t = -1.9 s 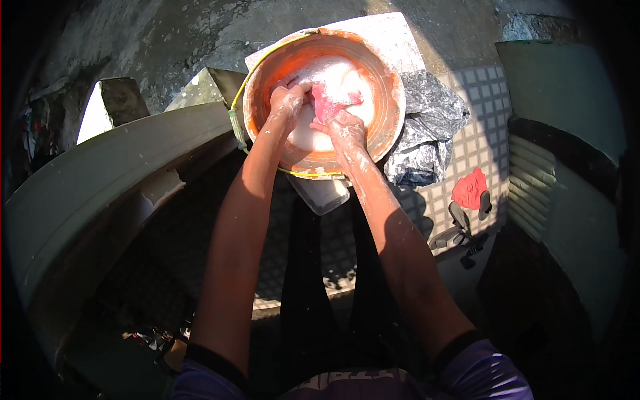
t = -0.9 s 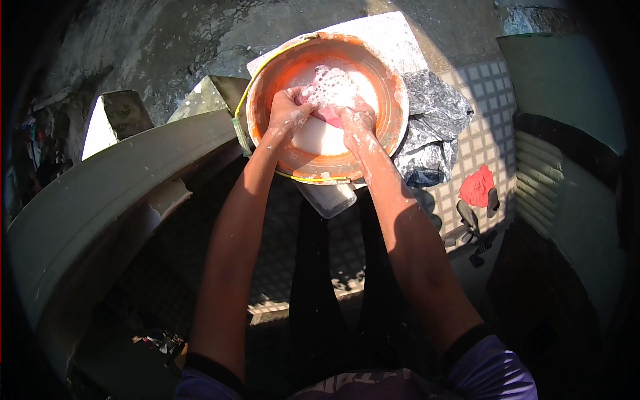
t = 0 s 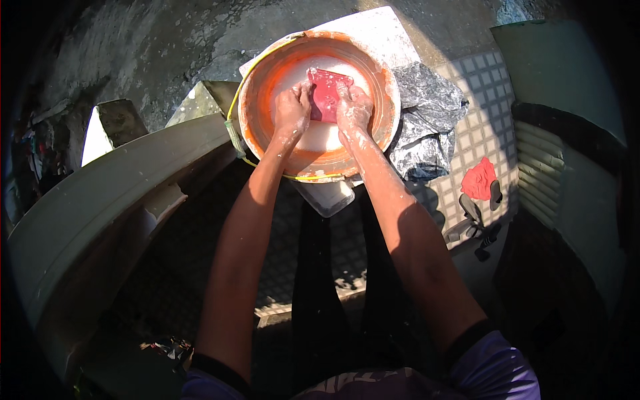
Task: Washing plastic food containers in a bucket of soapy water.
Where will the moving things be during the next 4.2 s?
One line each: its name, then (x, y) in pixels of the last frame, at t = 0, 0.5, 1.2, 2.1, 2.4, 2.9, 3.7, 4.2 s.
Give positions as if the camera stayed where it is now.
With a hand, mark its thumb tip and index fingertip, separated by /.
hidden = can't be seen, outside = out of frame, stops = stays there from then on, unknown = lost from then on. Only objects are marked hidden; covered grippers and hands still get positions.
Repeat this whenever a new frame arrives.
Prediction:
red plastic scraper: (327, 94) (319, 101) (327, 105) (319, 106) (317, 100) (328, 104) (305, 95) hidden
left hand: (311, 86)/(312, 86) (304, 92)/(306, 94) (314, 96)/(316, 98) (299, 88)/(301, 93) (316, 93)/(312, 87) (320, 98)/(316, 92) (291, 86)/(299, 86) (297, 88)/(305, 90)
right hand: (344, 84)/(340, 90) (332, 95)/(341, 99) (336, 91)/(345, 93) (330, 82)/(337, 93) (327, 89)/(336, 88) (326, 91)/(346, 78) (316, 138)/(312, 103) (333, 137)/(315, 99)

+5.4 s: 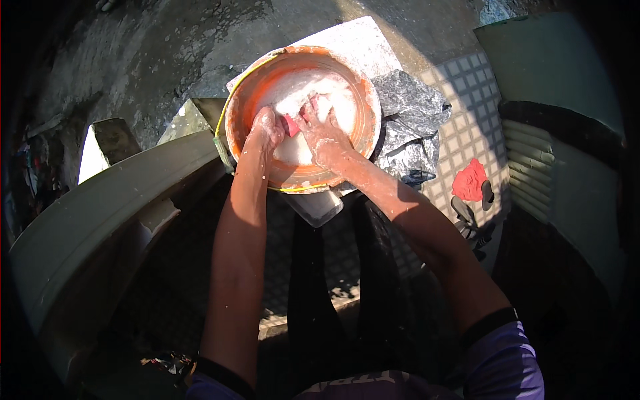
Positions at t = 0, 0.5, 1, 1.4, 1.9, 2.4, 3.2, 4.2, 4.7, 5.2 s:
red plastic scraper: (292, 124) (298, 114) (294, 107) (297, 111) (302, 98) (307, 108) (373, 208) (348, 179) (345, 187) (345, 187)
clear rectangular plastic food container: (314, 205) (314, 205) (314, 205) (314, 205) (314, 205) (314, 205) (314, 205) (310, 190) (307, 200) (282, 289)
left hand: (272, 108)/(281, 100) (278, 96)/(281, 100) (295, 110)/(288, 105) (291, 96)/(282, 102) (282, 85)/(287, 85) (297, 124)/(296, 88) (241, 218)/(219, 213) (292, 199)/(290, 192) (285, 224)/(283, 215) (242, 340)/(248, 311)
right hand: (314, 137)/(295, 108) (313, 109)/(316, 108) (302, 120)/(317, 119) (316, 110)/(315, 121) (323, 116)/(328, 109) (321, 109)/(333, 94) (393, 221)/(395, 224) (368, 189)/(378, 176) (351, 236)/(350, 209) (323, 351)/(311, 327)

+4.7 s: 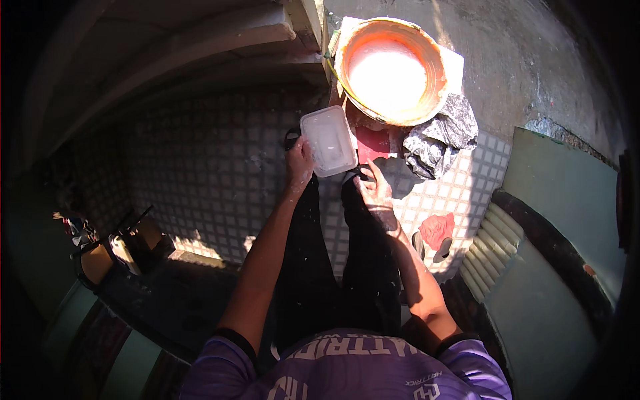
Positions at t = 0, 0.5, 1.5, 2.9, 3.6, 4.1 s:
clear rectangular plastic food container: (329, 141) (304, 165) (165, 235) (186, 224) (202, 227) (205, 226)
left hand: (305, 143)/(306, 136) (232, 188)/(257, 167) (105, 246)/(133, 244) (131, 238)/(185, 169) (158, 226)/(207, 184) (160, 231)/(213, 187)
right hand: (356, 183)/(367, 164) (331, 229)/(332, 199) (373, 280)/(376, 265) (426, 154)/(424, 148) (417, 133)/(428, 119) (410, 135)/(414, 129)

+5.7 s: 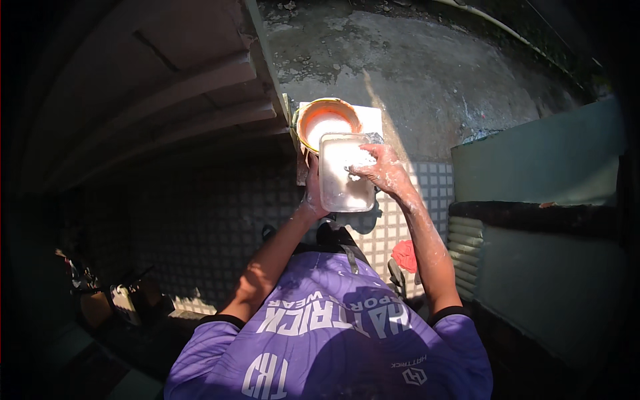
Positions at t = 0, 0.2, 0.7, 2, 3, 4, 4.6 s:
clear rectangular plastic food container: (347, 172) (332, 177) (292, 177) (261, 180) (246, 183) (245, 192) (247, 198)
left hand: (306, 153)/(342, 149) (293, 157)/(332, 155) (249, 165)/(295, 155) (219, 175)/(260, 160) (206, 179)/(249, 162) (203, 189)/(246, 171) (206, 193)/(248, 175)
right hand: (352, 169)/(356, 156) (332, 164)/(330, 147) (302, 162)/(298, 155) (276, 174)/(260, 163) (260, 189)/(233, 177) (249, 186)/(234, 176) (250, 194)/(233, 181)

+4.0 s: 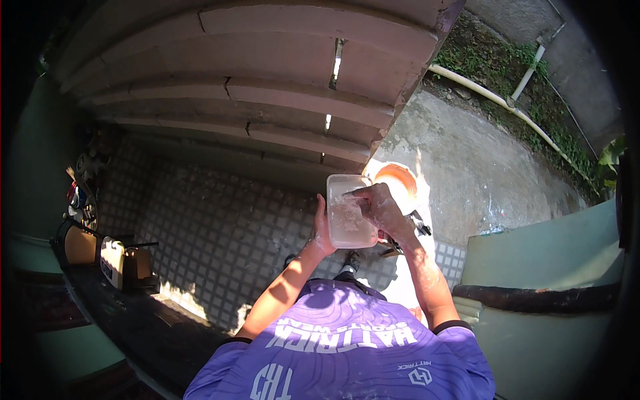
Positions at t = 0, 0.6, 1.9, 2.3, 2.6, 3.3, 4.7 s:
clear rectangular plastic food container: (352, 211) (350, 217) (363, 224) (360, 226) (361, 229) (355, 231) (355, 233)
left hand: (317, 193)/(358, 195) (316, 198)/(355, 200) (332, 201)/(372, 209) (335, 205)/(368, 210) (339, 207)/(364, 212) (336, 210)/(361, 218) (335, 215)/(361, 223)
right hand: (361, 207)/(351, 195) (359, 213)/(351, 198) (360, 228)/(375, 198) (369, 239)/(374, 211) (374, 242)/(377, 225) (404, 246)/(409, 240) (415, 236)/(416, 233)

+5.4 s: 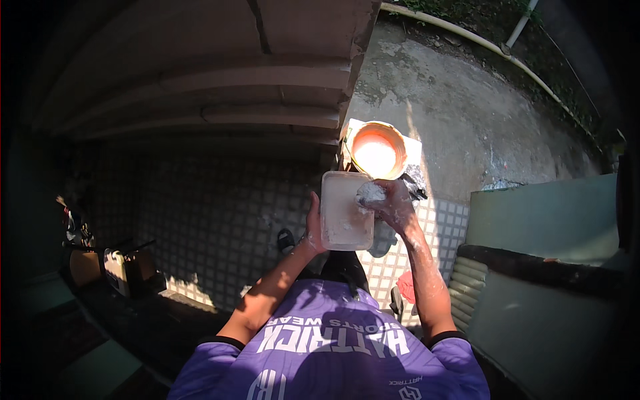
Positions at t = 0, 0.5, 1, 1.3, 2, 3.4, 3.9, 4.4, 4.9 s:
clear rectangular plastic food container: (347, 211) (331, 205) (320, 201) (320, 201) (318, 203) (321, 208) (325, 204) (322, 204) (313, 207)
left hand: (309, 191)/(350, 192) (287, 189)/(334, 184) (275, 186)/(327, 180) unknown
right hand: (363, 202)/(366, 191) (322, 183)/(320, 171) (335, 206)/(328, 195) (330, 227)/(319, 217) (317, 216)/(298, 193) (332, 214)/(319, 194) (394, 210)/(397, 203) (393, 213)/(400, 204) (379, 201)/(385, 198)

